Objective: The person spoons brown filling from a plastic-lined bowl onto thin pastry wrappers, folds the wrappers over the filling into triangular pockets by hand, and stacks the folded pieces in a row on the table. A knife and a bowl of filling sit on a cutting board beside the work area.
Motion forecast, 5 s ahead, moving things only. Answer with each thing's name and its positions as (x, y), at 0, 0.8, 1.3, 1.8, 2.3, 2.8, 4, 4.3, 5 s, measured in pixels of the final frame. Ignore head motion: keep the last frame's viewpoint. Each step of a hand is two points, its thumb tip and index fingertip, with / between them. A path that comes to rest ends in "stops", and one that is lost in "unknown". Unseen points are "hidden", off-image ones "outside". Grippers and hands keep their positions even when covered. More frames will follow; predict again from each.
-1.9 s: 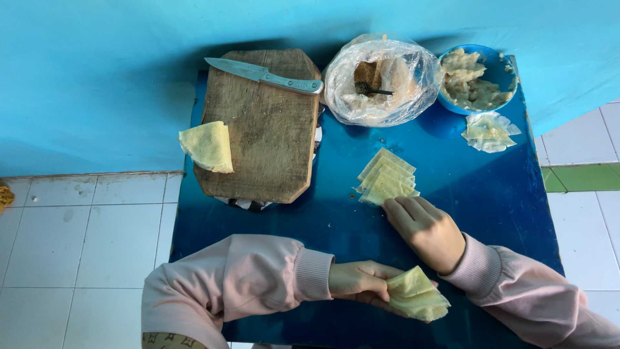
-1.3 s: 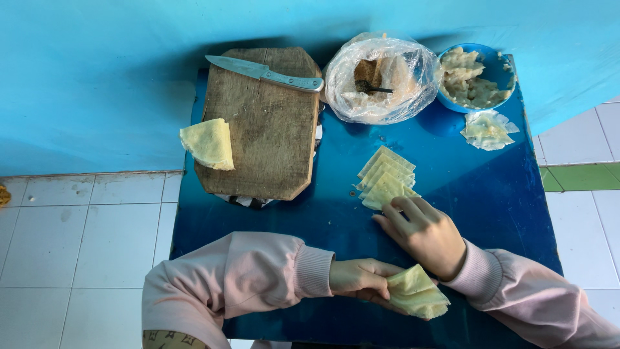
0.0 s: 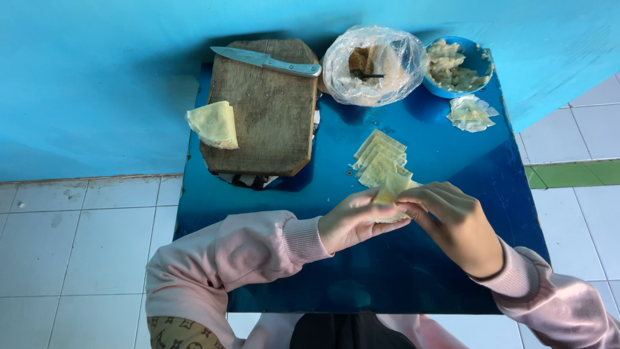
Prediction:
stack of folded yellow pastry wrappers: (392, 199) (393, 207) (407, 244) (405, 254) (404, 258) (404, 259) (402, 216) (396, 213) (387, 206)
thin triangular pastry wrapper: hidden (392, 193) (405, 153) (378, 180) (377, 187) (378, 189) (384, 184) stops
left hand: (388, 207)/(407, 195) (385, 223)/(403, 200) (390, 259)/(422, 233) (383, 266)/(420, 244) (383, 268)/(415, 250) (384, 269)/(414, 251) (388, 225)/(417, 203) (388, 204)/(409, 211) (390, 217)/(402, 203)
right hand: (402, 214)/(401, 198) (392, 184)/(389, 173) (409, 142)/(405, 135) (393, 200)/(379, 183) (391, 222)/(376, 194) (389, 223)/(376, 197) (407, 251)/(411, 228) (387, 233)/(401, 210) (401, 214)/(398, 201)

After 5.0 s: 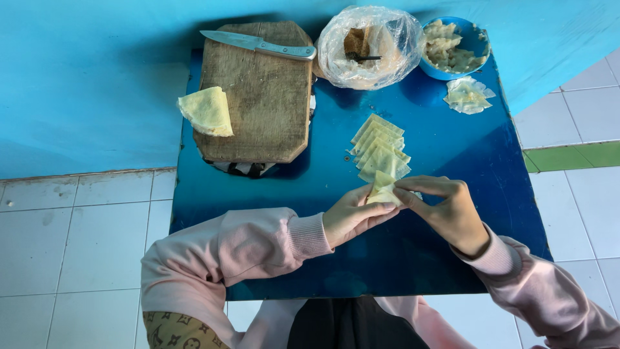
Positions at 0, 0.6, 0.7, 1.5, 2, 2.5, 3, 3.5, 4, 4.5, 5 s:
stack of folded yellow pastry wrappers: (385, 192) (403, 236) (405, 238) (405, 249) (372, 233) (355, 218) (363, 223) (371, 229) (381, 235) (382, 242) (386, 244)
thin triangular pastry wrapper: hidden (428, 171) (424, 159) (391, 157) (392, 170) (404, 173) (407, 148) (397, 142) (390, 170) (389, 173) (384, 174)
left hand: (389, 202)/(399, 189) (395, 239)/(414, 223) (398, 242)/(418, 227) (397, 250)/(419, 240) (364, 223)/(378, 191) (354, 208)/(373, 185) (374, 208)/(402, 177) (386, 202)/(401, 178) (372, 238)/(386, 216) (374, 248)/(386, 228) (377, 251)/(388, 232)
right hand: (399, 199)/(396, 186) (445, 156)/(427, 159) (432, 152)/(423, 144) (403, 150)/(397, 139) (413, 184)/(398, 174) (422, 191)/(397, 183) (415, 144)/(411, 136) (406, 138)/(404, 134) (398, 189)/(388, 177) (393, 190)/(382, 178) (389, 186)/(383, 176)

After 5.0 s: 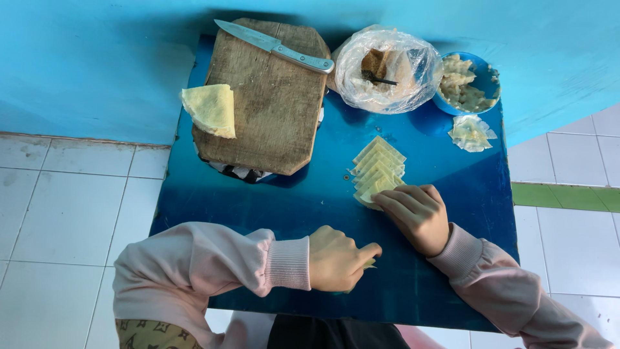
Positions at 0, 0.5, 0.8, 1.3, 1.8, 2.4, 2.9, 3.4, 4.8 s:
stack of folded yellow pastry wrappers: (369, 264) (365, 266) (387, 200) (375, 191) (372, 195) (369, 200) (358, 194) (364, 208) (380, 296)
left hand: (360, 269)/(373, 251) (363, 264)/(376, 242) (378, 208)/(399, 190) (355, 166)/(390, 175) (359, 176)/(386, 185) (369, 189)/(387, 191) (365, 194)/(370, 194) (368, 201)/(378, 203) (376, 287)/(384, 294)
right hand: (381, 207)/(377, 197) (383, 217)/(371, 203) (383, 217)/(380, 206) (406, 204)/(412, 194) (375, 211)/(381, 198) (388, 193)/(387, 185) (360, 214)/(375, 175) (401, 176)/(390, 166) (391, 225)/(379, 207)

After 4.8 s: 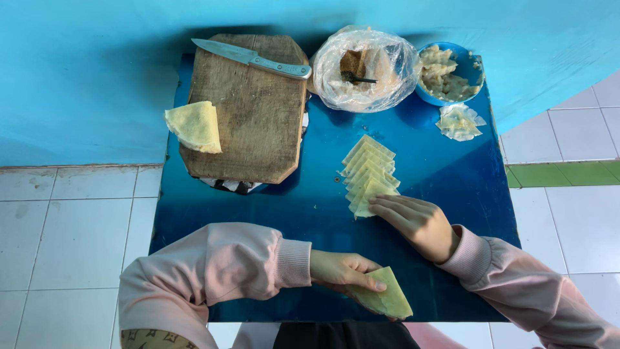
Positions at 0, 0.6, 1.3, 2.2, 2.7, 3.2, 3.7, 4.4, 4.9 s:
stack of folded yellow pastry wrappers: (386, 293) (386, 294) (375, 209) (375, 208) (372, 213) (373, 230) (377, 230) (357, 187) (359, 190)
small torn wrapper scrap: hidden hidden hidden hidden (381, 186) (406, 157) (448, 111) hidden hidden
left hand: (380, 285)/(390, 291) (381, 285)/(393, 289) (355, 184)/(394, 193) (370, 231)/(385, 212) (363, 232)/(380, 215) (363, 247)/(383, 232) (366, 242)/(386, 230) (336, 168)/(368, 172) (337, 173)/(367, 178)
right hand: (388, 221)/(374, 205) (367, 234)/(367, 212) (409, 192)/(408, 179) (387, 204)/(386, 192) (393, 178)/(385, 172) (418, 147)/(414, 138) (454, 108)/(455, 103) (378, 205)/(370, 192) (364, 222)/(356, 209)

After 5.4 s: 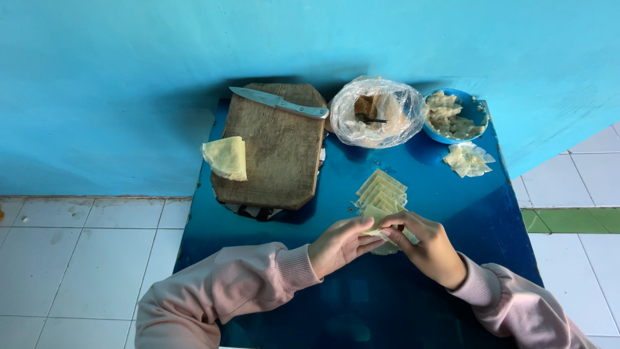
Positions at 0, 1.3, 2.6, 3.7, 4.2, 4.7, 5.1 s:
stack of folded yellow pastry wrappers: (380, 222) (377, 223) (387, 217) (357, 209) (347, 207) (357, 200) (365, 226)
thin triangular pastry wrapper: hidden hidden hidden (389, 208) (397, 222) (386, 226) (384, 245)
left hand: (365, 220)/(386, 222) (368, 220)/(365, 214) (374, 252)/(386, 216) (344, 204)/(354, 205) (363, 225)/(353, 195) (374, 230)/(370, 218) (369, 241)/(370, 234)
right hand: (386, 235)/(383, 223) (398, 224)/(394, 198) (384, 234)/(386, 226) (407, 213)/(397, 205) (409, 222)/(411, 209) (399, 232)/(395, 221) (406, 256)/(394, 244)

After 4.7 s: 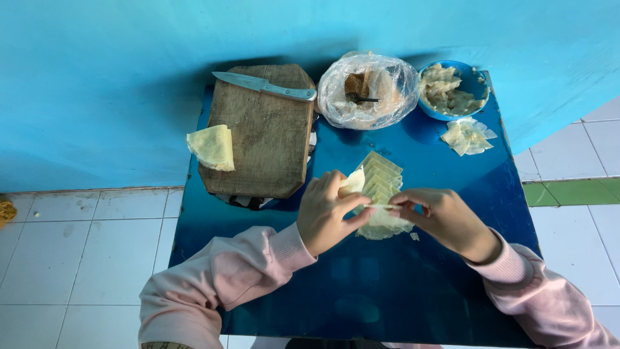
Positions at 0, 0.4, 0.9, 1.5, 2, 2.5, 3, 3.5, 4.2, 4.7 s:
stack of folded yellow pastry wrappers: (352, 183) (361, 209) (366, 230) (366, 231) (360, 206) (366, 204) (246, 145) (252, 151) (255, 151) (246, 159)
thin triangular pastry wrapper: (383, 208) (382, 227) (385, 229) (385, 231) (384, 233) (389, 234) stops
left hand: (371, 213)/(366, 201) (367, 224)/(367, 217) (364, 233)/(348, 232) (363, 235)/(348, 234) (369, 233)/(384, 220) (371, 232)/(372, 181) (249, 129)/(248, 119) (254, 147)/(243, 125) (259, 140)/(255, 124) (391, 283)/(383, 243)
right hand: (396, 214)/(392, 203) (404, 237)/(391, 226) (403, 248)/(389, 235) (403, 251)/(387, 236) (396, 253)/(388, 240) (377, 218)/(377, 205) (476, 99)/(460, 84) (465, 109)/(453, 106) (479, 131)/(451, 117) (414, 226)/(383, 220)

